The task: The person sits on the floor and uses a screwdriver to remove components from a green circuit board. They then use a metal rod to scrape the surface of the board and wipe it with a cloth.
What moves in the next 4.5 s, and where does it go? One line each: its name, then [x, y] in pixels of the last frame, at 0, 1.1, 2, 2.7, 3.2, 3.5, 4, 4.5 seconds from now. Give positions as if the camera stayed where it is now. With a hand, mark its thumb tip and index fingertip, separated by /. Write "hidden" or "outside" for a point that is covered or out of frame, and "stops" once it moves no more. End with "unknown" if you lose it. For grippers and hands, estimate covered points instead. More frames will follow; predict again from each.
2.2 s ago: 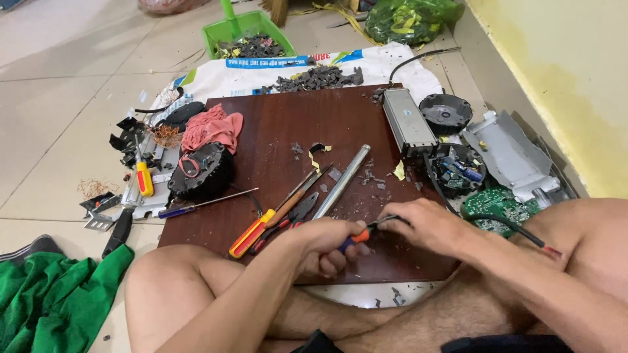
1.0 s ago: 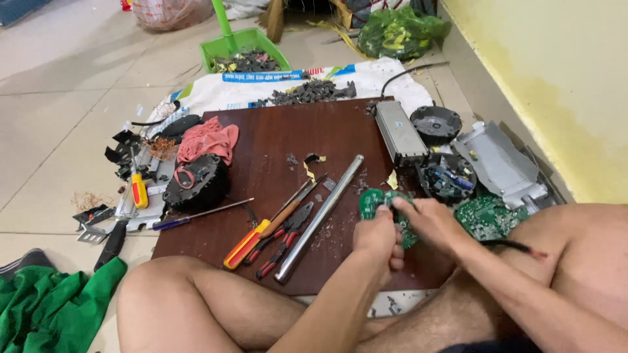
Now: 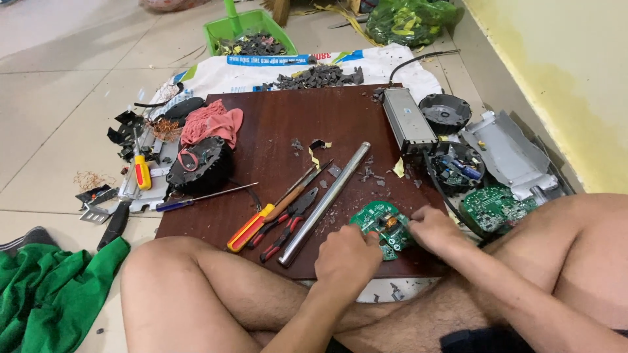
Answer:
green circuit board with copper coil and black cable: [383, 228] [377, 228] [361, 229] [365, 225] stops
blue and orange screwdriver: hidden hidden [363, 237] [369, 235] [366, 232] [374, 227] hidden hidden
left hand: [373, 234]/[360, 245] [352, 211]/[342, 211] [360, 259]/[357, 250] [369, 248]/[364, 240] [364, 252]/[360, 242] [372, 241]/[365, 239] [368, 251]/[361, 233] [363, 252]/[359, 238]
right hand: [409, 223]/[409, 222] [378, 219]/[380, 220] [371, 237]/[369, 225] [375, 234]/[375, 225] stops

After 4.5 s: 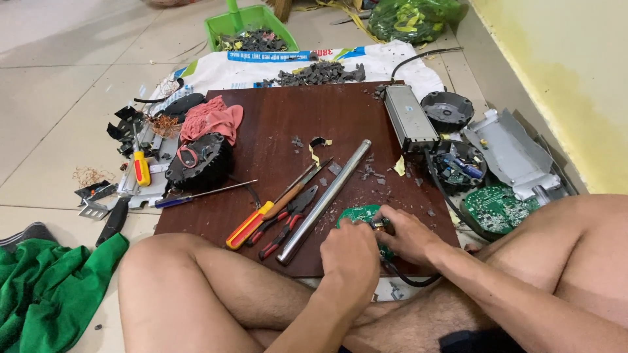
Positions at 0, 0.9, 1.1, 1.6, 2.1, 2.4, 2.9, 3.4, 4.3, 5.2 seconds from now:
green circuit board with copper coil and black cable: [366, 220] [368, 220] [366, 223] [364, 221] [366, 226] [367, 227] [363, 220] [363, 220] [378, 218] [382, 212]
blue and orange screwdriver: hidden hidden [362, 229] [360, 229] [359, 230] [358, 230] [344, 234] [349, 233] [370, 226] [351, 221]
left hand: [362, 251]/[359, 238] [360, 225]/[351, 237] [373, 235]/[361, 245] [358, 230]/[364, 239] [355, 240]/[350, 242] [352, 236]/[354, 237] [343, 239]/[342, 239] [350, 237]/[345, 237] [358, 232]/[362, 229] [392, 212]/[389, 207]
right hand: [372, 233]/[375, 225] [376, 233]/[377, 218] [374, 234]/[376, 217] [376, 235]/[372, 222] [380, 236]/[379, 218] [380, 236]/[376, 219] [376, 229]/[384, 221] [375, 237]/[367, 214] [382, 239]/[384, 221] [388, 231]/[386, 228]

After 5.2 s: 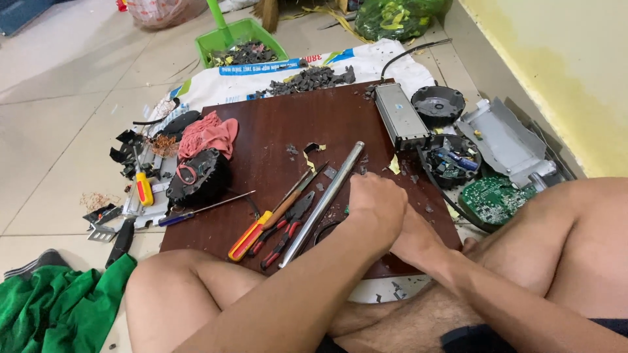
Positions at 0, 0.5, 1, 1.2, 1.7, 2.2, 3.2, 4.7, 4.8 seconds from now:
green circuit board with copper coil and black cable: [379, 212] [381, 208] [392, 183] [398, 183] [379, 199] [376, 182] [381, 184] [468, 143] [464, 143]
blue and orange screwdriver: [346, 224] [337, 222] [307, 228] [301, 218] [256, 212] [298, 213] stops
shiny metal rod: [322, 204] [322, 204] [325, 196] [320, 191] [265, 189] [267, 197] stops
pink cloth: [208, 136] [208, 136] [208, 136] [208, 136] [208, 136] [208, 136] [205, 132] [412, 233] [413, 233]
large yellow and red screwdriver: [260, 226] [260, 226] [260, 226] [253, 221] [217, 225] stops
red and black pliers: [286, 228] [286, 228] [296, 210] [291, 205] [241, 205] [234, 232] stops
wooden-handled blade tool: [289, 202] [289, 202] [289, 202] [282, 199] [256, 192] stops
left hand: [385, 212]/[383, 208] [333, 237]/[327, 234] [308, 239]/[291, 228] [303, 231]/[284, 222] [263, 223]/[242, 214] [231, 140]/[215, 131] [238, 140]/[208, 131] [397, 266]/[405, 242] [414, 270]/[422, 241]
right hand: [386, 230]/[385, 228] [390, 226]/[390, 210] [392, 203]/[399, 188] [398, 196]/[411, 184] [382, 213]/[387, 198] [378, 195]/[385, 183] [381, 193]/[390, 185] [470, 140]/[486, 135] [466, 141]/[480, 138]

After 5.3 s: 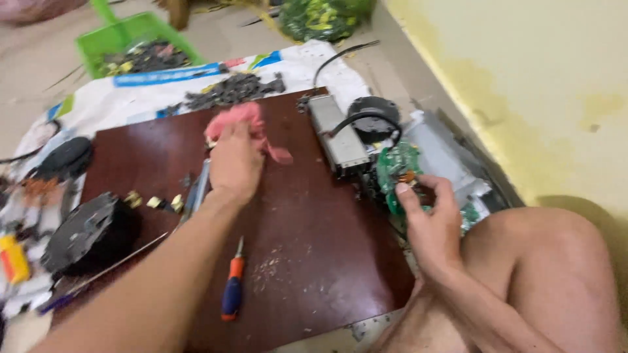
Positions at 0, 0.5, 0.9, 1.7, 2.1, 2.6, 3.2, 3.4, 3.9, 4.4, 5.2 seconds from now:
green circuit board with copper coil and black cable: [400, 176] [391, 183] [317, 236] [303, 254] [301, 253] [291, 282] [341, 245] [336, 244] [310, 254] [317, 276] [311, 257]
blue and orange screwdriver: [234, 283] [234, 283] [234, 283] [234, 283] [234, 283] [234, 283] [234, 283] [234, 283] [237, 282] [291, 250] [339, 241]
pink cloth: [242, 128] [287, 186] [186, 113] [150, 227] stops
silver rectangular power supply: [338, 135] [338, 135] [338, 135] [331, 131] [304, 145] [307, 218] [302, 236] stops
left hand: [254, 156]/[251, 138] [282, 231]/[286, 224] [163, 141]/[130, 137] [319, 294]/[287, 236] [313, 283]/[278, 255] [289, 306]/[269, 283] [335, 261]/[321, 236] [324, 266]/[308, 243] [251, 295]/[229, 285] [305, 246]/[291, 229] [315, 290]/[304, 262]
right hand: [399, 187]/[417, 179] [387, 197]/[403, 185] [323, 252]/[329, 233] [330, 163]/[352, 138] [320, 194]/[332, 154] [330, 265]/[331, 225] [373, 252]/[364, 219] [347, 266]/[338, 236] [323, 267]/[317, 247] [310, 261]/[309, 232] [324, 246]/[333, 239]

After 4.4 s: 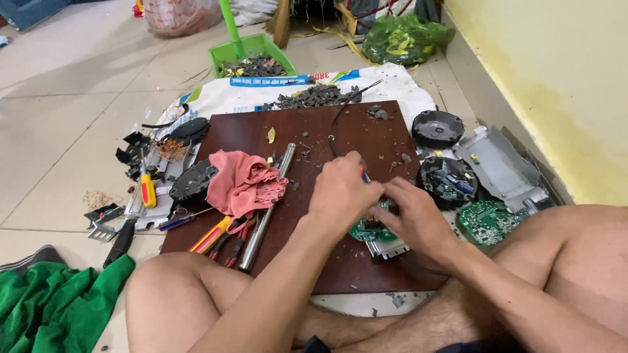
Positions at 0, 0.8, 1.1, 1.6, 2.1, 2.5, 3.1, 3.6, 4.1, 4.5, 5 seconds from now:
green circuit board with copper coil and black cable: [374, 224] [371, 211] [375, 211] stops
blue and orange screwdriver: [365, 177] [400, 181] [402, 181] [402, 180] [397, 182] [395, 180] [398, 183] [401, 186] [346, 175] [315, 156] [315, 156]
shiny metal rod: [267, 207] [267, 207] [267, 207] [267, 207] [274, 206] [314, 179] [414, 109] [405, 145] [406, 143] [324, 170] [292, 219]
left hand: [372, 187]/[360, 179] [370, 238]/[362, 221] [384, 239]/[369, 221] [379, 237]/[370, 218] [265, 231]/[262, 226] [319, 198]/[314, 222] [398, 163]/[366, 191] [395, 173]/[365, 203] [386, 183]/[365, 207] [323, 197]/[312, 218] [292, 222]/[292, 246]
right hand: [370, 210]/[372, 189] [384, 197]/[390, 197] [388, 197]/[400, 196] [390, 198]/[403, 191] [381, 201]/[397, 190] [379, 202]/[398, 184] [390, 214]/[392, 183] [385, 201]/[391, 193] [390, 211]/[393, 209] [402, 198]/[401, 191] [336, 175]/[338, 174]

